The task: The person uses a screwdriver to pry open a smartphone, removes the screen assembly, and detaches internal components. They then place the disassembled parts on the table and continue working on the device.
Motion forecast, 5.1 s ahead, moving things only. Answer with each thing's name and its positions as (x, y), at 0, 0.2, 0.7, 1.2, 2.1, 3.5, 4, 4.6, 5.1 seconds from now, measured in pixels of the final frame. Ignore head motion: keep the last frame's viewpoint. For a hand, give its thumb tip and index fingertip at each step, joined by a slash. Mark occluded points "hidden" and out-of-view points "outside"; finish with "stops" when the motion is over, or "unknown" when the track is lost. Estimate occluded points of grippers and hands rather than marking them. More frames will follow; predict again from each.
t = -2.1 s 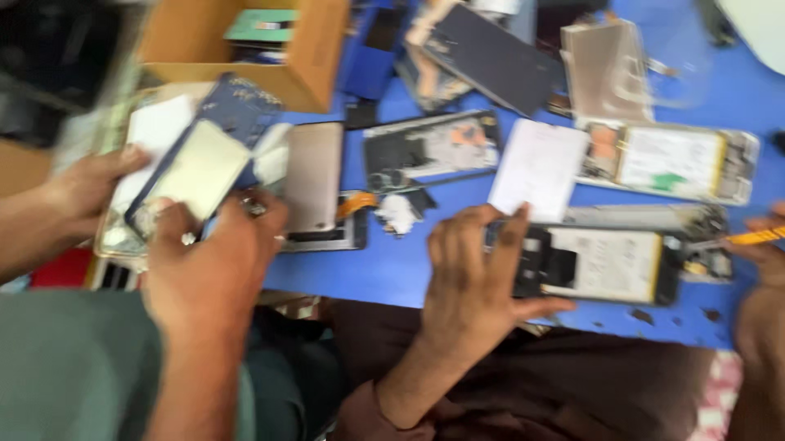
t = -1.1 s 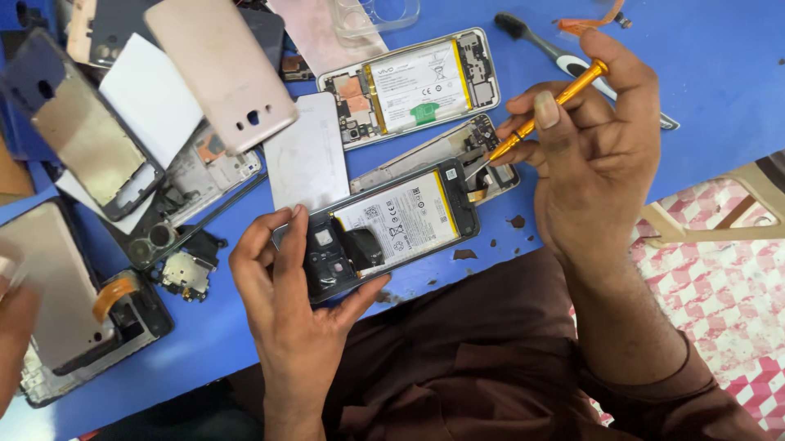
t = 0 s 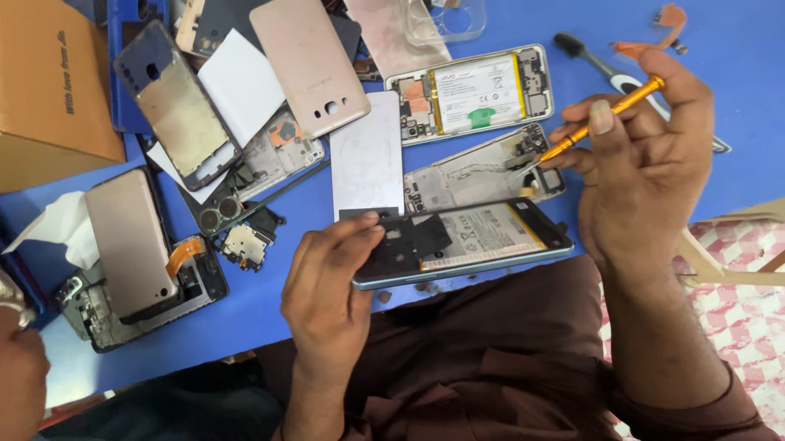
dark opened smartphone with exposed battery: (460, 243) (445, 199) (401, 192) (413, 192) (452, 228) (451, 216) (450, 220) (436, 234) (430, 238)
orange precision screwdriver: (595, 125) (597, 124) (601, 124) (603, 121) (610, 131) (615, 131) (594, 143) (554, 128) (553, 120)
left hand: (370, 260)/(374, 225) (369, 237)/(365, 229) (339, 220)/(355, 230) (361, 223)/(364, 231) (398, 285)/(406, 239) (403, 291)/(377, 213) (409, 292)/(372, 217) (402, 291)/(366, 218) (396, 289)/(360, 227)
right hand: (602, 109)/(639, 68) (602, 106)/(642, 66) (614, 105)/(649, 72) (611, 110)/(649, 73) (620, 107)/(658, 68) (616, 124)/(685, 79) (592, 128)/(647, 88) (556, 116)/(582, 64) (555, 123)/(564, 90)

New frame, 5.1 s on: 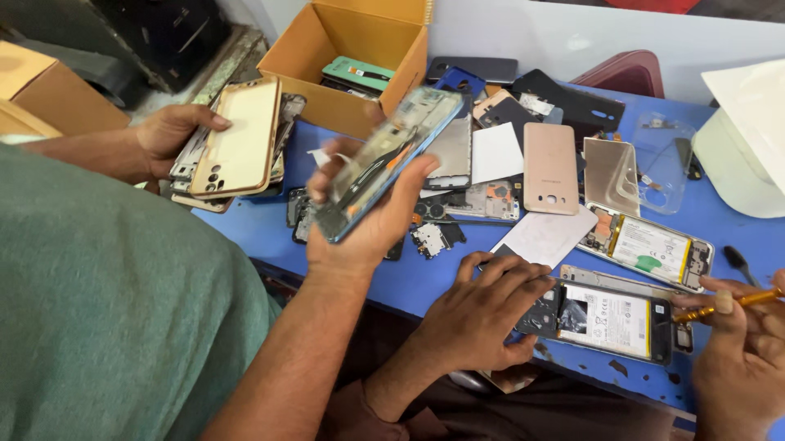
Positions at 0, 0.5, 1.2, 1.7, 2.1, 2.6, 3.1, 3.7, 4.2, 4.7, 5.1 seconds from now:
dark opened smartphone with exposed battery: (594, 318) (595, 317) (597, 313) (603, 317) (604, 317) (602, 316) (602, 318) (608, 318) (619, 324) (621, 316) (621, 313)
orange precision screwdriver: (726, 305) (730, 309) (726, 308) (730, 312) (729, 312) (730, 312) (725, 317) (736, 319) (781, 324) outside (775, 356)
left hand: (530, 342)/(546, 278) (530, 342)/(546, 283) (530, 338)/(546, 285) (535, 341)/(551, 290) (536, 339)/(548, 290) (535, 340)/(548, 290) (534, 341)/(547, 291) (539, 339)/(556, 287) (550, 342)/(566, 281) (556, 342)/(554, 250) (555, 339)/(564, 254)
right hand: (729, 307)/(747, 290) (732, 306)/(737, 297) (732, 307)/(725, 297) (731, 304)/(779, 296) (730, 306)/(777, 293) (729, 312)/(779, 292) (727, 317)/(776, 295) (711, 313)/(765, 294) (757, 318)/outside (775, 351)/outside (754, 356)/outside

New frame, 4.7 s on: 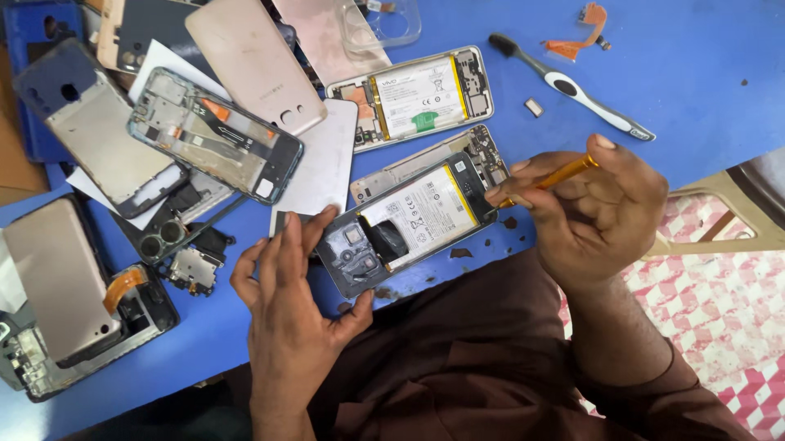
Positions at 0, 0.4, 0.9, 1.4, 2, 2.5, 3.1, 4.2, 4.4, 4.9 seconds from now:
dark opened smartphone with exposed battery: (407, 224) (406, 221) (404, 221) (404, 220) (403, 222) (402, 227) (404, 235) (400, 242) (398, 246) (394, 248)
orange precision screwdriver: (546, 183) (536, 190) (525, 210) (517, 221) (509, 217) (512, 222) (517, 219) (511, 216) (511, 223) (508, 225)
left hand: (373, 292)/(289, 216) (371, 289)/(301, 213) (370, 288)/(304, 213) (368, 289)/(306, 213) (366, 291)/(306, 217) (372, 300)/(304, 222) (368, 306)/(313, 230) (367, 311)/(314, 237) (365, 310)/(309, 238) (368, 312)/(297, 239)
right hand: (534, 182)/(598, 138) (524, 193)/(583, 150) (496, 226)/(557, 188) (511, 223)/(535, 203) (497, 225)/(522, 196) (495, 226)/(531, 205) (499, 229)/(541, 197) (498, 221)/(540, 190) (489, 232)/(540, 199) (490, 231)/(533, 203)

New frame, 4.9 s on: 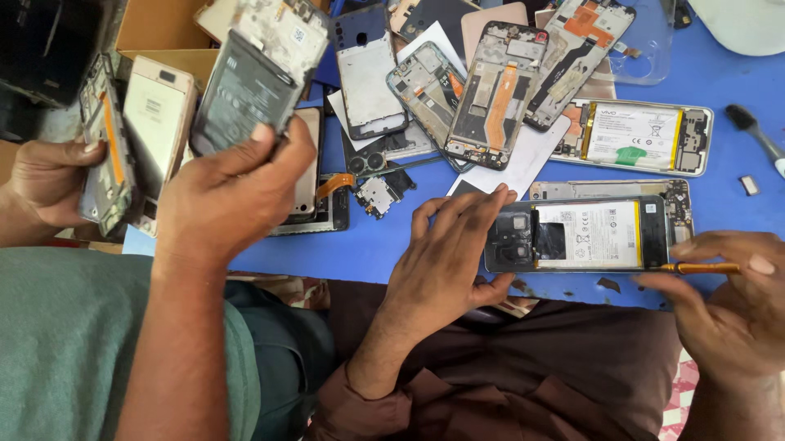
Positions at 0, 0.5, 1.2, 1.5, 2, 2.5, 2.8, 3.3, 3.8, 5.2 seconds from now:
dark opened smartphone with exposed battery: (574, 235) (572, 235) (568, 234) (570, 236) (569, 234) (571, 236) (574, 229) (575, 225) (567, 228) (569, 217)
orange precision screwdriver: (702, 268) (705, 264) (698, 266) (705, 268) (705, 259) (700, 271) (703, 261) (711, 253) (700, 261) (707, 238)
left hand: (512, 282)/(501, 188) (511, 280)/(500, 190) (510, 282)/(508, 211) (511, 279)/(509, 205) (511, 272)/(503, 197) (511, 276)/(504, 201) (506, 273)/(504, 195) (504, 274)/(502, 191) (501, 276)/(496, 191) (508, 257)/(501, 181)
right hand: (668, 271)/(756, 253) (667, 261)/(728, 244) (678, 254)/(675, 256) (674, 260)/(681, 260) (667, 257)/(706, 244) (670, 263)/(744, 245) (692, 262)/(761, 239) (684, 266)/(767, 230) (660, 278)/(751, 244) (678, 251)/(766, 207)

